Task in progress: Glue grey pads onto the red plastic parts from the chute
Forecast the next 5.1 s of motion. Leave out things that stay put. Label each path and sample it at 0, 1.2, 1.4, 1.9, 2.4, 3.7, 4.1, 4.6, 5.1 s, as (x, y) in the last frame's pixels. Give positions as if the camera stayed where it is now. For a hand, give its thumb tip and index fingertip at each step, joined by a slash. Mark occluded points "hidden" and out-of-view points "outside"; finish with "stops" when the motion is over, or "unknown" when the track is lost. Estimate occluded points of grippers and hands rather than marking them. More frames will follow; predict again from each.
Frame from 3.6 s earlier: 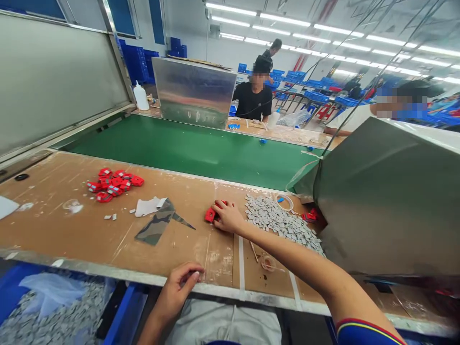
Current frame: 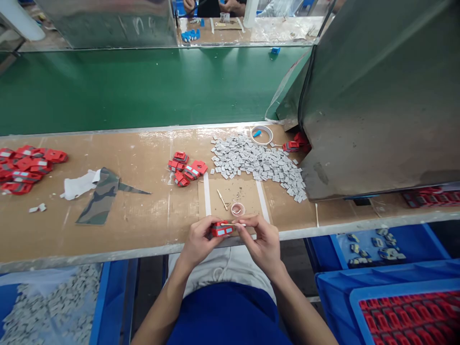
red plastic part: (222, 229) (219, 228) (218, 229) (220, 240) (221, 242) (225, 245) (224, 247) (226, 251) (235, 248)
thin glue applicator stick: (233, 225) (246, 211) stops
small grey pad: hidden (260, 174) (268, 197) (237, 238) (227, 238) (231, 243) (229, 242) (230, 245) (235, 248)
left hand: (228, 235)/(224, 226) (225, 235)/(222, 223) (224, 237)/(224, 217) (224, 250)/(224, 230) (226, 249)/(227, 230) (229, 249)/(231, 234) (229, 250)/(231, 241) (226, 257)/(229, 249) (225, 254)/(232, 253)
right hand: (239, 224)/(241, 229) (262, 177)/(257, 180) (275, 197)/(266, 198) (239, 239)/(235, 237) (226, 238)/(229, 244) (233, 241)/(231, 247) (230, 243)/(237, 252) (232, 258)/(228, 236) (235, 260)/(233, 238)

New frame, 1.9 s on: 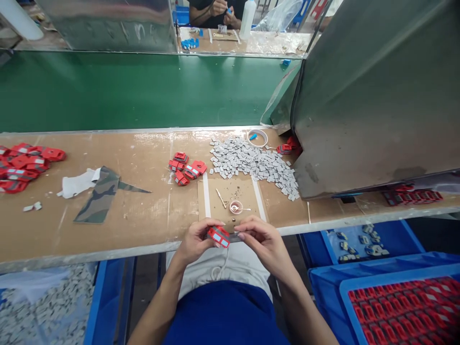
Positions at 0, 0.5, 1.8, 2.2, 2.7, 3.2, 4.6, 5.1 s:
red plastic part: (219, 236) (220, 238) (224, 240) (224, 243) (226, 245) (234, 240) (248, 256) (386, 207)
small grey pad: (236, 232) (227, 233) (230, 238) (228, 237) (229, 239) (234, 240) (248, 256) hidden
left hand: (223, 245)/(223, 226) (225, 244)/(226, 227) (228, 244)/(230, 231) (228, 246)/(230, 237) (225, 251)/(229, 242) (226, 248)/(232, 245) (241, 261)/(251, 242) unknown
right hand: (238, 232)/(234, 232) (226, 233)/(228, 239) (232, 236)/(230, 242) (229, 237)/(236, 247) (232, 251)/(228, 231) (235, 252)/(233, 231) (258, 262)/(259, 272) (389, 208)/(383, 210)

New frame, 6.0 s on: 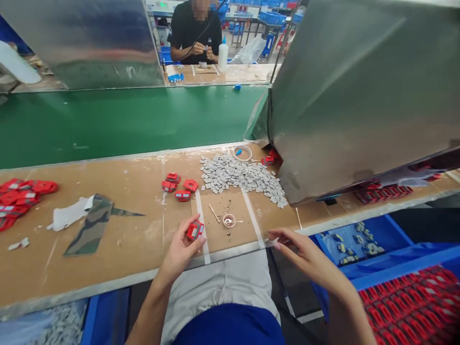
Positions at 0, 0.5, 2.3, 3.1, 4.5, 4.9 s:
red plastic part: (195, 230) (203, 234) outside (12, 228) stops
red plastic part: hidden hidden (173, 188) (169, 212) (214, 242) (217, 244)
thin glue applicator stick: (236, 221) (234, 221) (237, 219) (237, 219) (238, 219) (229, 233)
left hand: (204, 231)/(202, 216) (209, 240)/(208, 228) (38, 217)/(21, 210) (163, 206)/(167, 203) (219, 246)/(218, 237) (219, 246)/(219, 237)
right hand: (272, 243)/(266, 234) (234, 222)/(231, 222) (261, 229)/(263, 227) (261, 227)/(261, 228) (244, 214)/(245, 220) (236, 232)/(240, 238)

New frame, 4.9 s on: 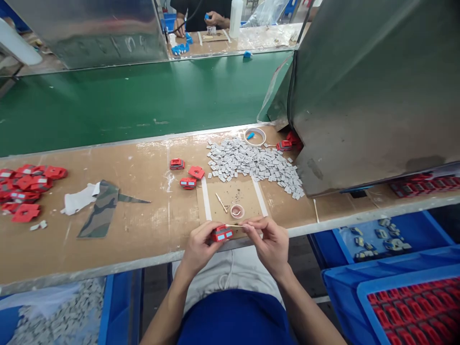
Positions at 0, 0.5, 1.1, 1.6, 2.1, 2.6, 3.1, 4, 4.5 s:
thin glue applicator stick: (236, 225) (231, 228) (243, 212) stops
small grey pad: hidden hidden hidden hidden hidden hidden (262, 177) (271, 198) (264, 201)
right hand: (244, 225)/(248, 231) (236, 228)/(239, 234) (249, 213)/(249, 217) (258, 178)/(252, 180) (260, 179)/(254, 180) (259, 178)/(253, 180) (262, 179)/(259, 179) (274, 198)/(267, 198) (268, 202)/(264, 202)

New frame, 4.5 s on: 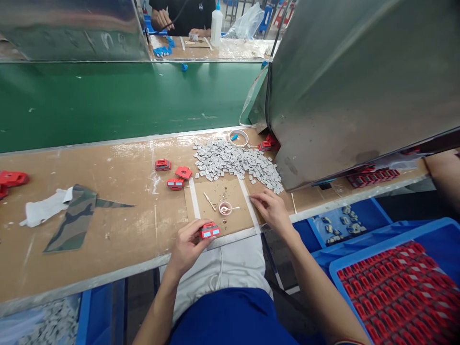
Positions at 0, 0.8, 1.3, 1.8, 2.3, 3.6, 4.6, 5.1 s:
red plastic part: (209, 231) (209, 231) (210, 232) (208, 234) (212, 244) (214, 244) stops
small grey pad: (250, 197) (252, 197) (252, 196) (258, 208) (232, 237) (219, 237) (221, 240) (221, 240)
left hand: (214, 235)/(213, 225) (212, 235)/(212, 220) (211, 235)/(211, 216) (212, 239)/(212, 219) (214, 248)/(217, 232) (217, 246)/(218, 238) (216, 243)/(219, 238) (220, 246)/(222, 238)
right hand: (254, 199)/(249, 199) (256, 199)/(251, 196) (254, 199)/(252, 202) (261, 210)/(259, 211) (234, 235)/(229, 235) (223, 240)/(222, 252) (226, 242)/(223, 251) (221, 239)/(219, 243)

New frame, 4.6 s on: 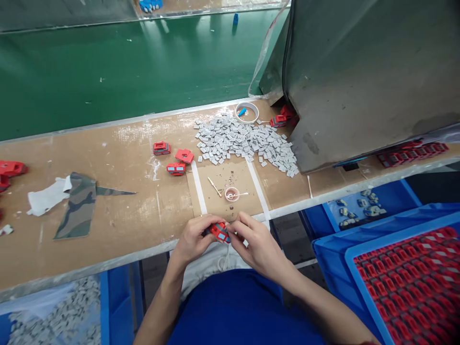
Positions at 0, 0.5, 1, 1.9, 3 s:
red plastic part: (221, 232) (222, 233) (222, 239) (231, 232) (229, 241)
small grey pad: (226, 228) (227, 229) (226, 234) (232, 232) (230, 240)
left hand: (222, 231)/(225, 226) (226, 234)/(228, 226) (223, 237)/(230, 233) (223, 240)/(225, 237) (229, 251)/(239, 232)
right hand: (232, 231)/(230, 240) (227, 227)/(225, 231) (226, 235)/(230, 239) (229, 243)/(226, 227) (240, 243)/(239, 249)

